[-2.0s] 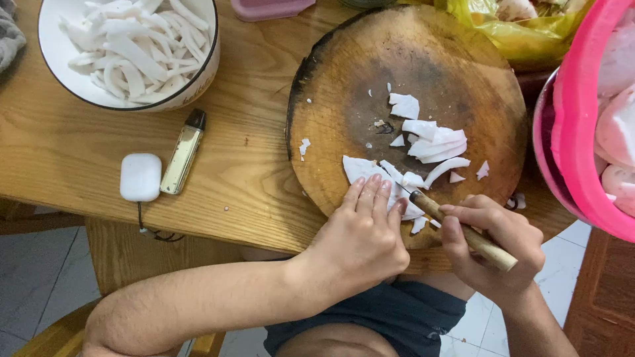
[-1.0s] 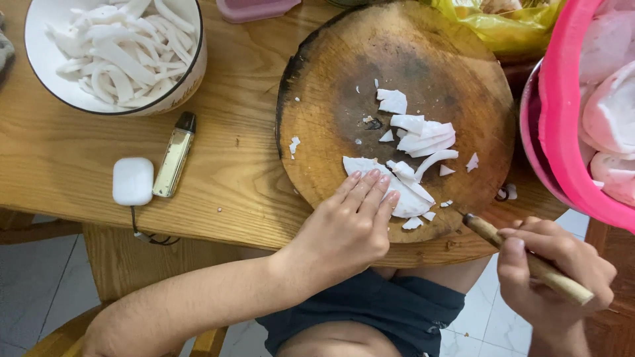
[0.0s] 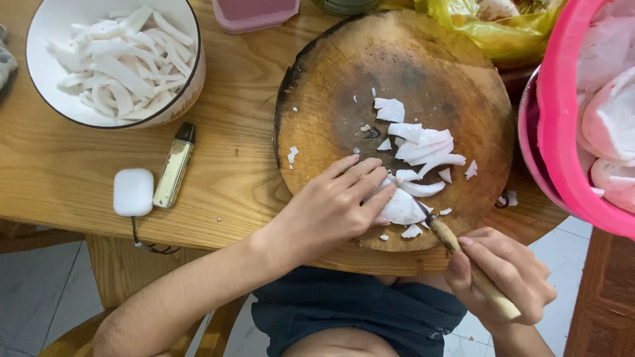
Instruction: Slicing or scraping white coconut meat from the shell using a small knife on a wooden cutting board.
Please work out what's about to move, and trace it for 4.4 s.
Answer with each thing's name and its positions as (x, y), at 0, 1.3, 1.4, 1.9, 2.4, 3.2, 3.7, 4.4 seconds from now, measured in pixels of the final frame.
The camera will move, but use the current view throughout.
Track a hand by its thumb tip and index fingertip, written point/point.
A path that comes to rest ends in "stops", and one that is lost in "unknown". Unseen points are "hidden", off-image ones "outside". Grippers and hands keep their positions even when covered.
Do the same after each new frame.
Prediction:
small wooden-handled knife: (460, 254) (443, 225) (450, 219) (417, 227) (397, 224) (390, 242) (381, 228) (371, 247)
flat slab of coconut meat: (395, 201) (388, 185) (386, 183) (334, 178) (341, 178) (343, 178) stops
curved coconut strip: hidden (433, 173) (439, 175) (454, 182) stops
left hand: (392, 217)/(390, 184) (397, 183)/(405, 169) (409, 191)/(419, 178) (339, 193)/(361, 168) (350, 197)/(364, 174) (347, 198)/(354, 178) (337, 193)/(348, 181) (330, 191)/(339, 182)
right hand: (456, 251)/(467, 248) (443, 217)/(446, 216) (448, 216)/(454, 216) (415, 217)/(416, 209) (389, 222)/(391, 211) (384, 243)/(384, 228) (371, 226)/(376, 214) (363, 248)/(366, 234)

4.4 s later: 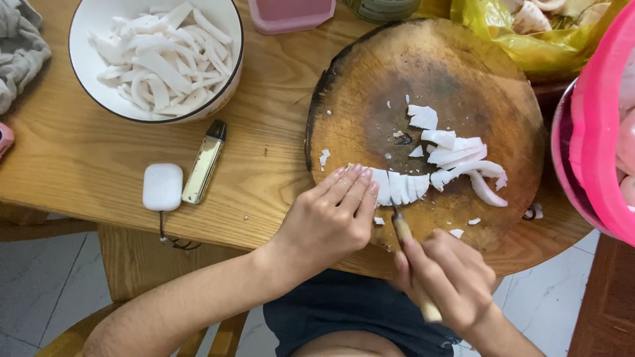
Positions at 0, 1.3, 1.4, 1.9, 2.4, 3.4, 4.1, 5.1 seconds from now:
small wooden-handled knife: (411, 253) (405, 265) (411, 260) (409, 273) (396, 259) (373, 226) (384, 269) (365, 232)
left hand: (365, 195)/(374, 187) (347, 194)/(357, 185) (347, 193)/(357, 186) (344, 189)/(352, 183) (350, 192)/(345, 186) (338, 191)/(338, 186) (335, 190)/(336, 186) (335, 197)/(334, 187)
right hand: (402, 254)/(405, 240) (395, 262)/(401, 251) (402, 251)/(407, 242) (398, 266)/(404, 255) (383, 259)/(390, 246) (359, 221)/(365, 206) (372, 268)/(374, 251) (348, 232)/(357, 217)

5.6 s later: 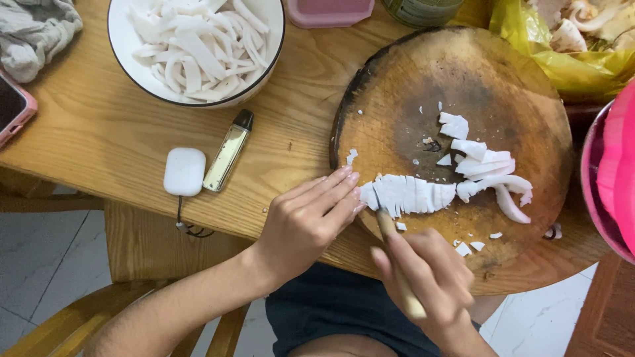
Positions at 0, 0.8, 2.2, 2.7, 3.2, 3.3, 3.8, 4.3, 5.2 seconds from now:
small wooden-handled knife: (395, 250) (455, 301) (523, 310) (524, 305) (527, 309) (529, 311) (530, 322) (533, 328) (578, 349)
flat slab of coconut meat: (404, 194) (406, 195) (459, 176) outside hidden hidden hidden hidden hidden
left hand: (361, 200)/(361, 189) (357, 195)/(375, 189) (437, 175)/(451, 169) (283, 16)/outside (315, 46)/(311, 68) (332, 55)/(343, 60) (328, 43)/(338, 44) (323, 44)/(338, 43) (550, 206)/(542, 209)
right hand: (377, 247)/(389, 229) (461, 315)/(464, 300) (555, 319)/(542, 322) (558, 323)/(539, 316) (575, 339)/(547, 322) (578, 338)/(545, 325) (565, 331)/(554, 336) outside/(566, 350) outside

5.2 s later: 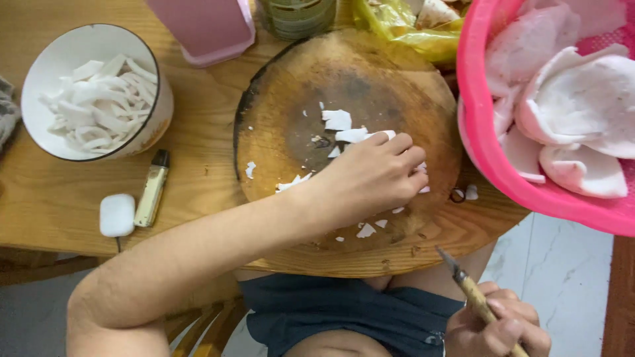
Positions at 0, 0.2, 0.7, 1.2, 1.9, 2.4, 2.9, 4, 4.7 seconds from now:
small wooden-handled knife: (480, 301) (487, 277) (423, 254) (401, 252) (397, 256) (447, 279) (457, 262) (407, 208) (413, 214)
curved coconut strip: (409, 187) (410, 187) (385, 200) (379, 197) (379, 201) (389, 205) stops
left hand: (412, 173)/(406, 177) (395, 176)/(392, 178) (380, 208)/(369, 211) (374, 215)/(361, 225) (366, 194)/(365, 201) (78, 99)/(80, 82) (380, 159)/(370, 158) (384, 165)/(373, 169) (386, 162)/(374, 168)
right hand: (518, 320)/(508, 322) (499, 281)/(497, 275) (413, 258)/(424, 248) (390, 254)/(400, 244) (391, 263)/(400, 254) (463, 302)/(467, 293) (448, 265)/(461, 257) (400, 210)/(406, 203) (409, 213)/(409, 210)

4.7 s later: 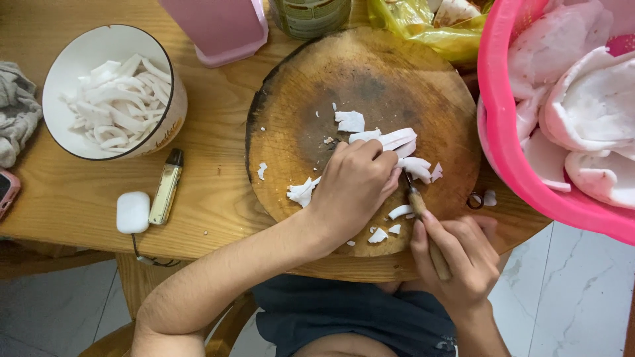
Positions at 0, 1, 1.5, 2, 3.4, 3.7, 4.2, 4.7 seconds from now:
small wooden-handled knife: (425, 221) (475, 285) (481, 284) (473, 288) (475, 301) (471, 305) (479, 311) (479, 299)
bunch of coconut strips: (395, 141) (395, 141) (395, 141) (395, 141) (55, 89) hidden hidden hidden
squarish coconut chunk: (349, 121) (349, 121) (349, 121) (349, 121) (349, 121) (349, 121) (365, 128) hidden
left hand: (398, 166)/(385, 172) (440, 173)/(447, 168) (375, 155)/(409, 155) (92, 87)/(79, 68) (81, 110)/(63, 75) (315, 166)/(318, 116) (327, 123)/(347, 138) (339, 164)/(372, 161)
right hand: (421, 221)/(421, 218) (484, 290)/(483, 300) (499, 297)/(493, 303) (488, 301)/(484, 298) (494, 317)/(487, 314) (492, 321)/(483, 317) (501, 331)/(493, 327) (500, 322)/(495, 318)

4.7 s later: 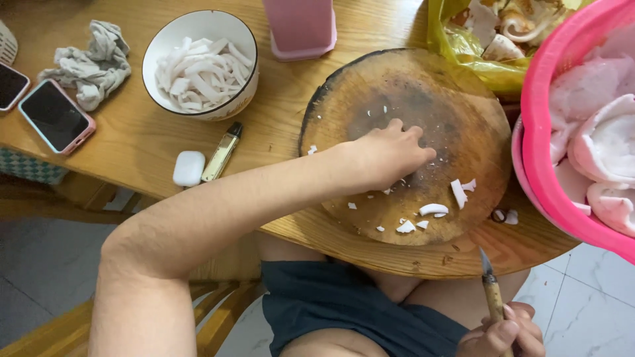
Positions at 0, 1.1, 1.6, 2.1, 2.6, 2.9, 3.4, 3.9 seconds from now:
small wooden-handled knife: (495, 302) (501, 306) (494, 308) (489, 302) (494, 303) (516, 308) (554, 317) (579, 339)
left hand: (386, 156)/(415, 160) (190, 63)/(196, 47) (321, 154)/(341, 159) (204, 69)/(211, 47) (335, 163)/(358, 161) (333, 185)/(353, 163) (348, 162)/(363, 161) (184, 68)/(194, 38)
right hand: (514, 324)/(509, 322) (523, 329)/(514, 324) (514, 330)/(507, 325) (510, 320)/(504, 315) (513, 334)/(510, 329) (575, 352)/(553, 340) (573, 352)/(549, 335) outside

